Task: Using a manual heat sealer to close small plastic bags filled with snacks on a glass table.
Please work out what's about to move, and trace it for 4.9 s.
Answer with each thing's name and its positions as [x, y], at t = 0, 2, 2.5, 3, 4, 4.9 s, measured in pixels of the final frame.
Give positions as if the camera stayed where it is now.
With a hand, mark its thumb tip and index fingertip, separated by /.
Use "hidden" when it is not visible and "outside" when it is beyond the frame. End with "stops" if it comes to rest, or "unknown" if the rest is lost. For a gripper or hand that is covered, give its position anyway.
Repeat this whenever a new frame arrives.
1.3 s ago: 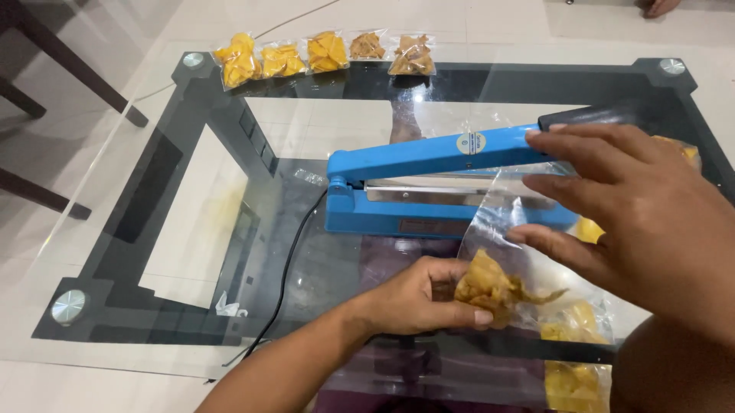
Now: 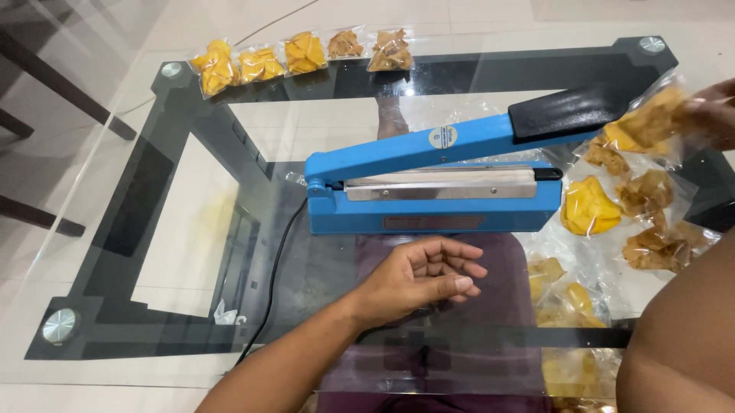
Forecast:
clear bag of brown chips: [651, 120] hidden [621, 147] stops
fuller clear bag of brown chips: [389, 50] [382, 79] [338, 80] [290, 76] [476, 266] [499, 280]
left hand: [465, 285]/[479, 255] [387, 116]/[382, 91] [350, 99]/[337, 81] [271, 89]/[313, 71] [451, 302]/[467, 259] [492, 306]/[487, 287]

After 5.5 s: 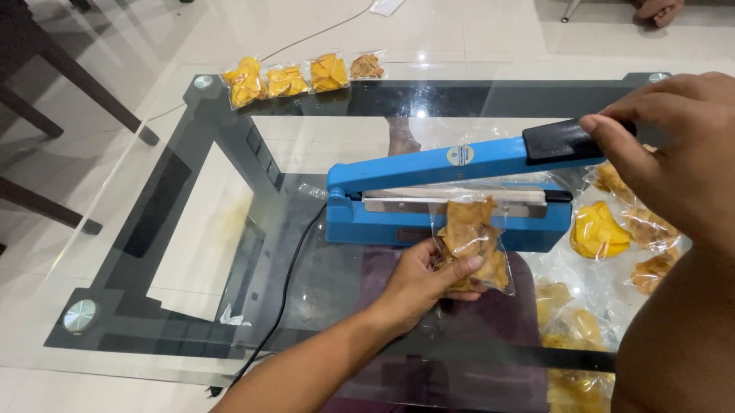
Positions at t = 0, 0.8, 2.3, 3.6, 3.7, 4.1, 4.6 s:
blue heat sealer: [456, 190] [455, 203] stops
left hand: [477, 262]/[473, 248] [474, 263]/[471, 259] [474, 263]/[467, 261] [474, 262]/[463, 264] [474, 261]/[469, 260] [476, 268]/[471, 253] [495, 294]/[466, 243]
right hand: [580, 128]/[603, 119] [549, 116]/[589, 149] [518, 146]/[523, 167] [519, 147]/[528, 169] stops

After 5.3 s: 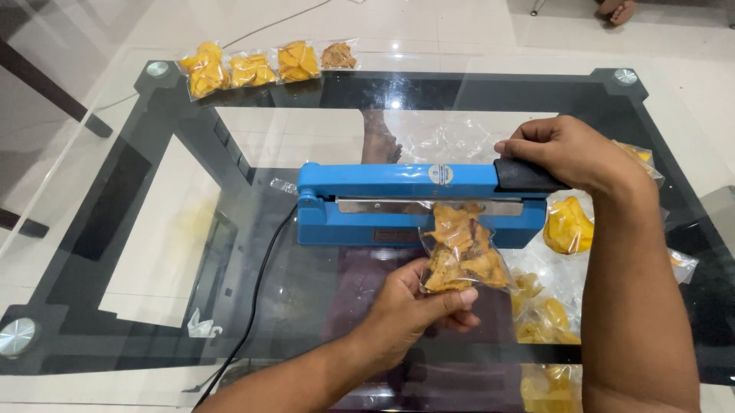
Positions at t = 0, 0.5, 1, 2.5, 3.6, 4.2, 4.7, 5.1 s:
fuller clear bag of brown chips: [462, 247] [466, 239] [463, 248] [473, 226] [465, 242] [484, 276] [505, 290] [488, 274]
left hand: [472, 294]/[463, 276] [457, 287]/[469, 264] [467, 287]/[476, 286] [415, 249]/[451, 257] [426, 245]/[470, 257] [475, 311]/[481, 294] [486, 338]/[495, 309] [474, 322]/[481, 271]
right hand: [497, 144]/[503, 165] [495, 145]/[504, 167] [496, 144]/[504, 166] [495, 145]/[504, 167] [494, 144]/[506, 166] [559, 66]/[550, 112] [557, 103]/[578, 103] [520, 294]/[492, 215]

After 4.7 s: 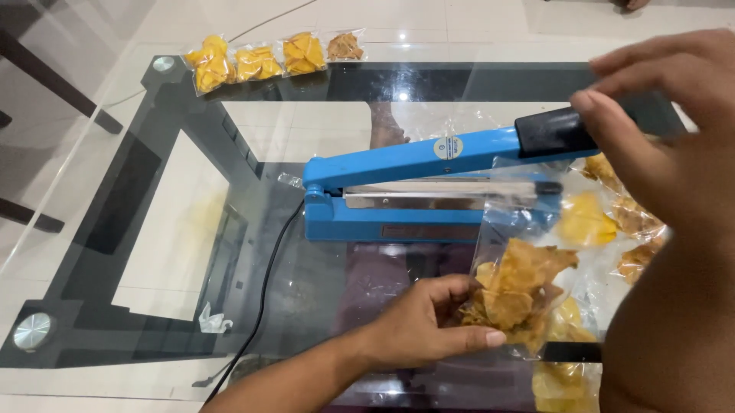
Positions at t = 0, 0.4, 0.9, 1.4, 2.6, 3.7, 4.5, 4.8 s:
fuller clear bag of brown chips: [517, 287] [501, 271] [610, 237] [696, 210] [644, 233] stops
small clear bag of brown snack strips: [343, 47] [343, 47] [343, 47] [343, 47] [343, 47] [347, 91] [328, 123] [469, 250]
clear bag of yellow chips: [303, 53] [303, 53] [303, 53] [303, 53] hidden [287, 85] [272, 100] [272, 100]
left hand: [498, 338]/[507, 307] [486, 322]/[493, 269] [489, 309]/[495, 270] [480, 299]/[485, 268] [307, 77]/[305, 58] [337, 109]/[339, 91] [362, 146]/[330, 107] [479, 276]/[474, 238]
right hand: [576, 92]/[600, 92] [535, 294]/[505, 211] unknown

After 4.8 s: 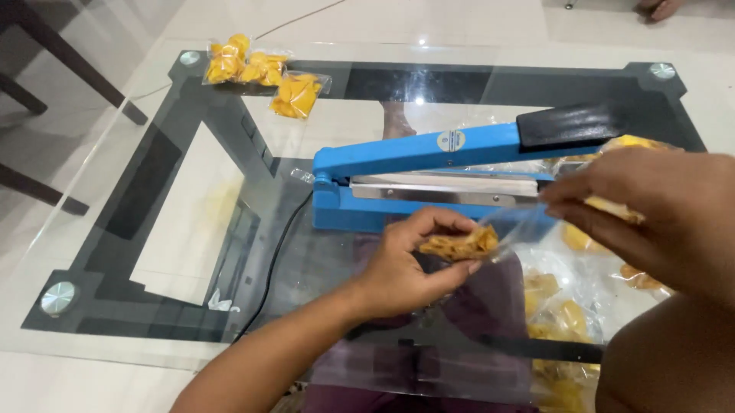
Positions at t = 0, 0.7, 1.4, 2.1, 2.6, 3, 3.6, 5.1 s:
blue heat sealer: [448, 179] [448, 179] [442, 186] [444, 183] [447, 190] [446, 192] stops
small clear bag of brown snack strips: [469, 242] [499, 277] [512, 292] [459, 217] [451, 216] [455, 219] [455, 221] [463, 196]
left hand: [476, 265]/[472, 228] [484, 282]/[482, 278] [490, 284]/[497, 297] [445, 228]/[457, 233] [447, 229]/[450, 229] [448, 233]/[452, 231] [449, 235]/[453, 232] [448, 242]/[479, 211]
right hand: [554, 219]/[543, 191] [593, 180]/[609, 142] [570, 168]/[586, 114] [574, 166]/[590, 114] [549, 130]/[583, 128] [536, 120]/[579, 133] [520, 136]/[561, 153] [512, 135]/[517, 156]

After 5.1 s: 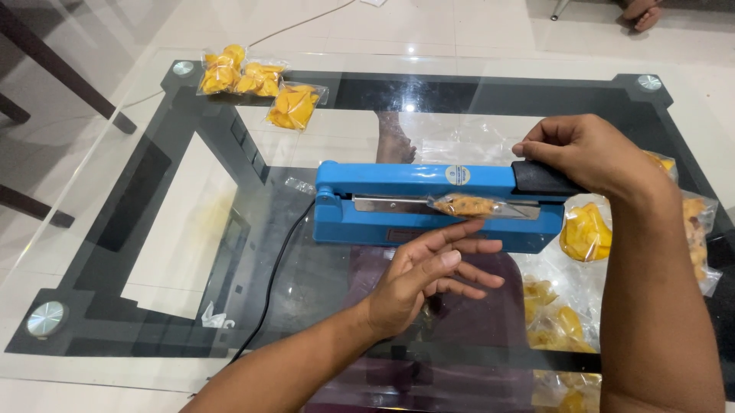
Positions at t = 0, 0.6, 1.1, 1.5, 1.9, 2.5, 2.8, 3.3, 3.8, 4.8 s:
small clear bag of brown snack strips: [471, 206] [470, 207] [461, 236] [469, 207] [460, 235] [469, 206] [464, 217] [469, 205] [459, 238] [464, 232]
left hand: [458, 254]/[486, 221] [457, 250]/[485, 222] [470, 258]/[483, 245] [454, 248]/[482, 222] [473, 263]/[479, 249] [467, 264]/[481, 221] [470, 264]/[479, 232] [465, 259]/[478, 223] [476, 269]/[475, 253] [460, 243]/[467, 232]

